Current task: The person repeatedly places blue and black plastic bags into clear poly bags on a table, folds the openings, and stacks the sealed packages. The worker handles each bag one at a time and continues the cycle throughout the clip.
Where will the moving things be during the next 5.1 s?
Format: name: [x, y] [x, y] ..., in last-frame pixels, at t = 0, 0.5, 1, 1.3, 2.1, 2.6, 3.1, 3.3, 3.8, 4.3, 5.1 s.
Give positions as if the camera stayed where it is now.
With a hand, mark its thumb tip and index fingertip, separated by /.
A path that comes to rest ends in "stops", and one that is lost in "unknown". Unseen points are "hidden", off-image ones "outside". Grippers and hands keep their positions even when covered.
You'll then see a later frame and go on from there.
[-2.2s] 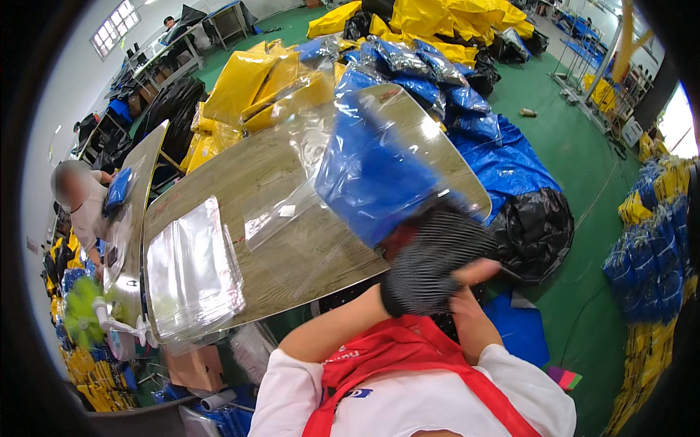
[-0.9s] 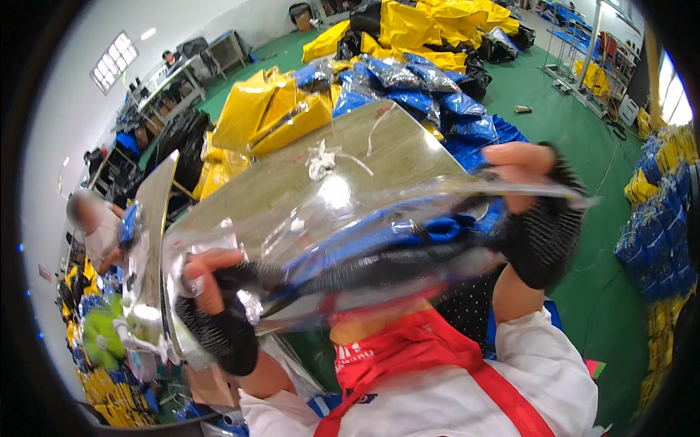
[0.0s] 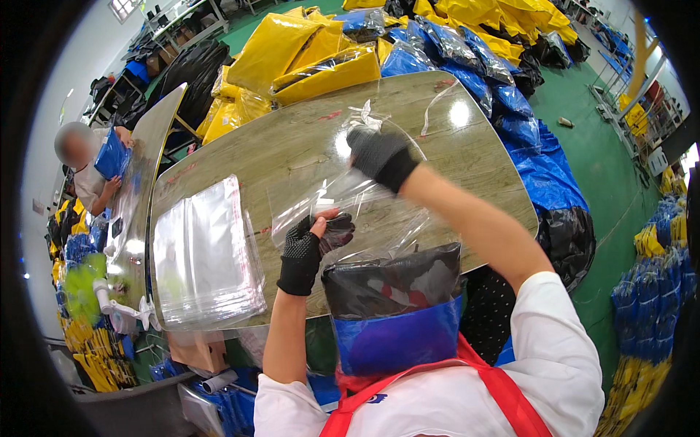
folded blue and black bag in clear wrapper: [394, 300] [396, 299] [396, 296] [395, 284] [398, 293] [447, 272] [505, 62] [545, 63] hidden hidden hidden
blue and black plastic bag: [552, 197] [552, 197] [552, 197] [552, 197] [552, 197] [552, 197] [552, 197] [598, 168] [491, 219] [495, 290] [425, 240]
left hand: [316, 215]/[333, 212] [323, 209]/[339, 207] [327, 210]/[338, 210] [312, 200]/[330, 201] [295, 285]/[322, 268] [358, 284]/[335, 262] [470, 60]/[467, 67] [489, 121]/[479, 123] [439, 184]/[423, 180] [318, 279]/[304, 260] [297, 240]/[292, 229]
right hand: [351, 151]/[355, 151] [340, 207]/[342, 201] [344, 203]/[346, 202] [437, 90]/[439, 89] [485, 251]/[469, 240] [528, 244]/[523, 231] [497, 208]/[502, 203] [545, 196]/[544, 198] [426, 364]/[410, 353] [544, 307]/[544, 305] [521, 229]/[521, 201]

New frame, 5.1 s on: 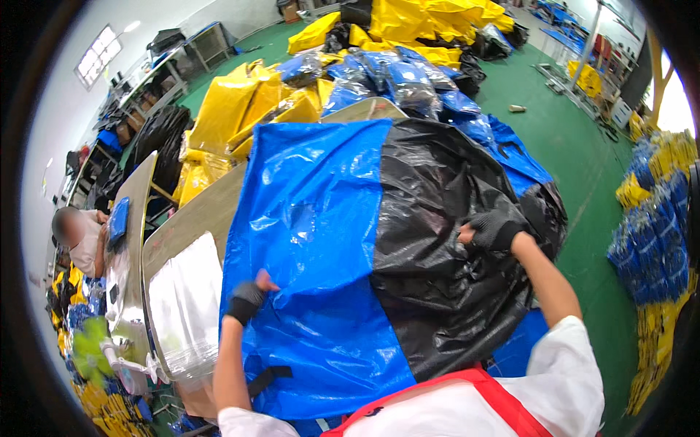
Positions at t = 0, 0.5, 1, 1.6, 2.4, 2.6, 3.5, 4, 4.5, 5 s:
blue and black plastic bag: [372, 257] [376, 209] [349, 228] [335, 267] [335, 288] [332, 280] [340, 276] [370, 260] [368, 286] [343, 274]
left hand: [270, 273]/[268, 265] [240, 175]/[230, 179] [359, 221]/[352, 195] [344, 285]/[331, 260] [181, 296]/[220, 295] [164, 270]/[165, 270] [218, 306]/[210, 302] [346, 276]/[331, 244] [385, 287]/[386, 249] [284, 335]/[289, 309]
right hand: [468, 230]/[465, 205] [484, 133]/[489, 125] [387, 100]/[379, 83] [425, 264]/[413, 247] [384, 342]/[370, 337] [367, 295]/[372, 278] [416, 162]/[407, 145] [429, 224]/[416, 182] [443, 297]/[442, 283] [395, 225]/[397, 216]

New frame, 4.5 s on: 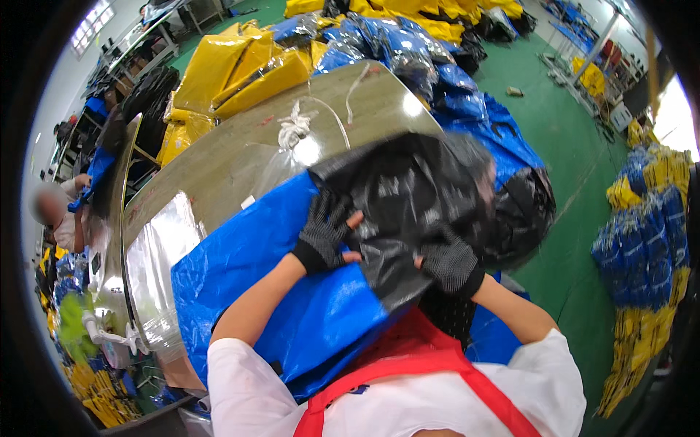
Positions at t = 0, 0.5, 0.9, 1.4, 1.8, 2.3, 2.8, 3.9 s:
blue and black plastic bag: [339, 257] [306, 240] [288, 250] [329, 234] [350, 231] [345, 240] [264, 289] [259, 280]
left hand: [356, 258]/[357, 216] [252, 309]/[256, 280] [190, 326]/[184, 319] [292, 255]/[268, 223] [305, 230]/[280, 213] [367, 238]/[351, 202] [224, 310]/[207, 291] [297, 273]/[279, 240]
right hand: [419, 270]/[417, 255] [369, 191]/[372, 183] [355, 193]/[369, 179] [382, 191]/[392, 167] [409, 181]/[425, 177] [432, 203]/[444, 190] [305, 290]/[287, 277] [291, 277]/[285, 240]

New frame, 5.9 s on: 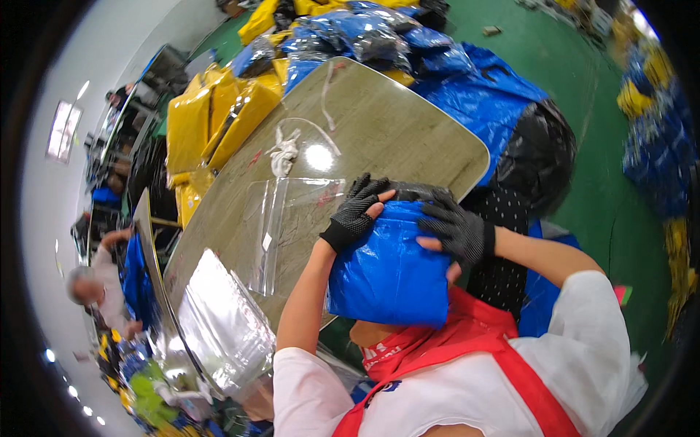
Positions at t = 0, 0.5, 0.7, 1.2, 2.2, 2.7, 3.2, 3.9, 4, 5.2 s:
blue and black plastic bag: [390, 260] [400, 196] [398, 198] [403, 250] [411, 279] [420, 275] [362, 340] [361, 337] [362, 336] [383, 348]
clear poly bag with white label: [290, 229] [290, 229] [291, 242] [291, 242] [297, 248] [298, 250] [294, 270] [319, 248] [327, 247] [358, 279]
left hand: [386, 205]/[394, 190] [358, 216]/[356, 225] [293, 181]/[288, 178] [318, 272]/[313, 253] [309, 283]/[311, 267] [321, 276]/[323, 260] [316, 327]/[318, 307] [317, 342]/[303, 324] [322, 350]/[312, 328] [341, 376]/[341, 350]
right hand: [441, 256]/[420, 242] [435, 207]/[432, 188] [437, 204]/[437, 190] [446, 242]/[443, 224] [449, 265]/[443, 252] [457, 264]/[450, 243] [367, 255]/[371, 253] [396, 296]/[398, 293] [406, 307]/[407, 304] [424, 343]/[416, 319]

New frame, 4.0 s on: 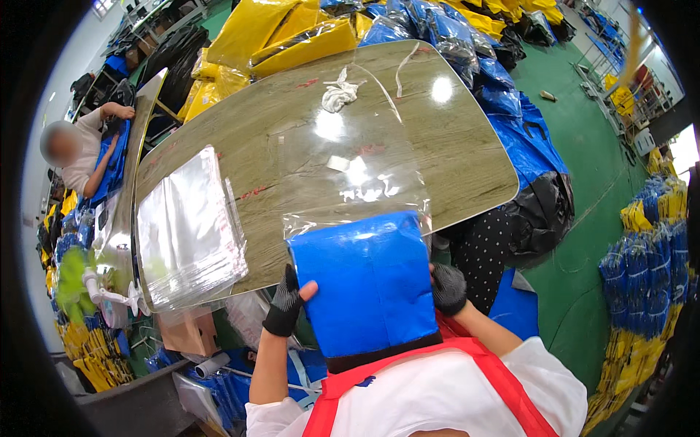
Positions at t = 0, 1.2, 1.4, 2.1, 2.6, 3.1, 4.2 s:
blue and black plastic bag: [366, 286] [385, 306] [408, 286] [400, 285] [384, 204] [413, 223] [492, 186]
clear poly bag with white label: [352, 184] [371, 231] [382, 235] [387, 256] [371, 179] [402, 221] [491, 186]
left hand: [317, 288]/[307, 260] [334, 323]/[335, 295] [370, 319]/[358, 297] [351, 297]/[348, 275] [380, 296]/[365, 269] [410, 240]/[392, 183] [410, 221]/[400, 149]
right hand: [424, 270]/[424, 268] [429, 312]/[418, 288] [453, 260]/[431, 255] [450, 276]/[426, 258] [482, 280]/[460, 235] [453, 237]/[461, 201] [537, 230]/[573, 164]

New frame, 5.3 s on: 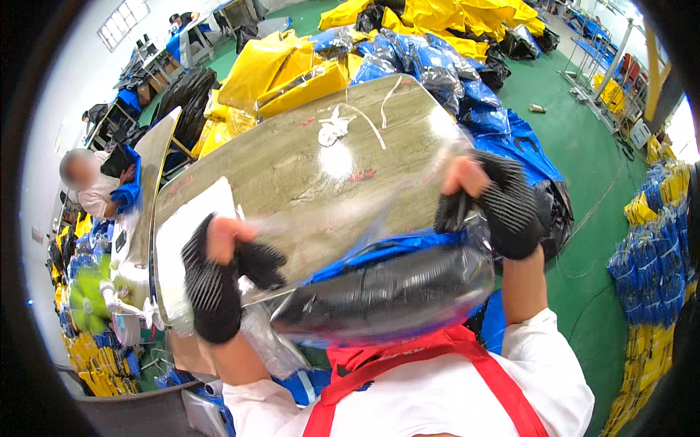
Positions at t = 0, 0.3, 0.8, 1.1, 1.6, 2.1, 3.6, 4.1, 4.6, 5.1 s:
blue and black plastic bag: [383, 290] [362, 275] [376, 279] [379, 278] [367, 270] [363, 263] [429, 51] stops
clear poly bag with white label: [372, 268] [356, 263] [370, 260] [372, 259] [361, 255] [363, 261] [429, 51] stops
blue and black plastic bag: [530, 164] [530, 164] [530, 164] [530, 164] [530, 164] [530, 164] [524, 161] [534, 137] [517, 183] [377, 203]
left hand: [210, 216]/[238, 230] [270, 186]/[280, 192] [289, 184]/[300, 188] [286, 184]/[298, 187] [273, 178]/[286, 180] [287, 239]/[299, 227] [448, 193]/[438, 172] [424, 188]/[419, 184] [367, 102]/[362, 99] [221, 251]/[202, 242]
right hand: [444, 159]/[438, 188] [365, 165]/[367, 155] [301, 181]/[304, 179] [294, 174]/[294, 171] [373, 154]/[373, 157] [408, 202]/[393, 194] [480, 185]/[485, 185] [571, 115]/[568, 114] [399, 340]/[373, 330] [454, 114]/[454, 109]

